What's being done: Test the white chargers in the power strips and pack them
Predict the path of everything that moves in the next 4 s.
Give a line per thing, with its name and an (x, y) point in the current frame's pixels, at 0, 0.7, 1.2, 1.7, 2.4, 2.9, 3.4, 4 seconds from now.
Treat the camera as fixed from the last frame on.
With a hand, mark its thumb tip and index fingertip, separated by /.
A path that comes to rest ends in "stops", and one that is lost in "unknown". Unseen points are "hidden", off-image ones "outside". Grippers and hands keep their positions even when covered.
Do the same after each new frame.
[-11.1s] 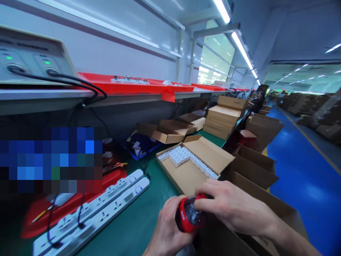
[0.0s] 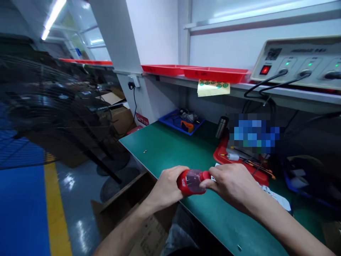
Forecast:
red-labelled plastic bottle: (193, 182) (209, 168) (216, 159) (223, 151) (209, 123) stops
left hand: (196, 190)/(192, 173) (206, 175)/(206, 161) (216, 164)/(216, 153) (222, 154)/(221, 146) (213, 124)/(207, 120) (216, 125)/(211, 123) unknown
right hand: (200, 180)/(212, 180) (219, 165)/(220, 165) (227, 159)/(229, 161) (233, 151)/(232, 151) (304, 177)/(302, 176) (304, 171)/(301, 165) (326, 166)/(322, 160) (285, 244)/(284, 224)

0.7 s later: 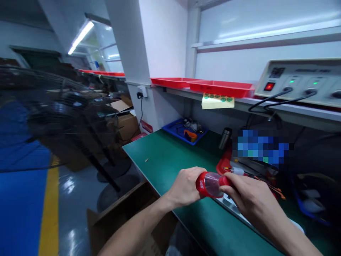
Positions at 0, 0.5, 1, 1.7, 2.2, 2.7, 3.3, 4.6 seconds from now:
red-labelled plastic bottle: (212, 185) (219, 175) (227, 167) (212, 135) stops
blue cloth: hidden hidden hidden hidden hidden hidden outside (189, 226)
left hand: (209, 192)/(209, 177) (219, 180)/(220, 169) (226, 170)/(225, 161) (216, 135)/(210, 131) (220, 136)/(214, 134) unknown
right hand: (223, 184)/(224, 182) (231, 177)/(234, 178) (238, 168)/(236, 167) (319, 201)/(317, 200) (319, 194)/(315, 185) outside/(339, 182) outside (179, 234)/(176, 220)

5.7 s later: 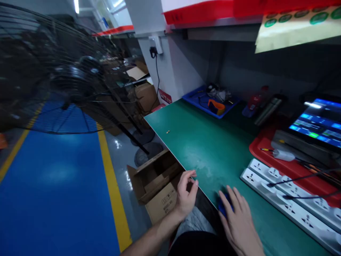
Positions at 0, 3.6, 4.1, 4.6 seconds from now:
blue cloth: (223, 205) (181, 132) (201, 152) (180, 145)
left hand: (195, 181)/(195, 173) (180, 139)/(182, 133) (192, 162)/(199, 155) (180, 160)/(182, 159)
right hand: (221, 210)/(218, 193) outside/(261, 245) outside outside

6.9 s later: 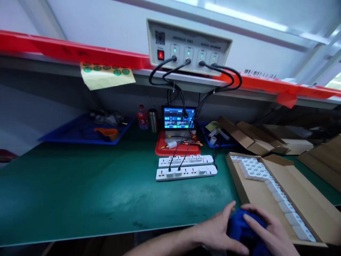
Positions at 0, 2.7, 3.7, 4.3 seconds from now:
blue cloth: (245, 230) (223, 135) stops
shallow cardboard box with open lid: hidden (48, 208) (114, 170) (114, 170)
single white charger: (202, 171) (202, 171) (203, 168) (172, 187)
left hand: (246, 244)/(238, 205) outside (213, 200)/(212, 196) (170, 190)/(171, 182)
right hand: (245, 215)/(240, 207) (112, 228)/(119, 225) (205, 170)/(201, 167) (208, 179)/(205, 177)

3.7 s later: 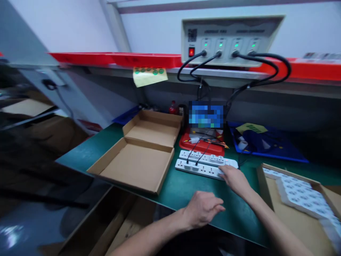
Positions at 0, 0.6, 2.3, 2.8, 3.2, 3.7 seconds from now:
single white charger: (221, 173) (182, 180) hidden (158, 188) stops
bunch of white chargers: (286, 191) (286, 191) (286, 191) (285, 195) (284, 192) (218, 198)
left hand: (223, 209)/(223, 205) (180, 181)/(183, 175) (181, 176)/(174, 173) (247, 219)/(239, 224) (221, 201)/(220, 208) (218, 222)/(220, 208)
right hand: (223, 175)/(219, 171) (223, 185)/(220, 183) (294, 208)/(291, 185) (289, 207)/(283, 185) (289, 200)/(284, 180) (213, 204)/(226, 189)

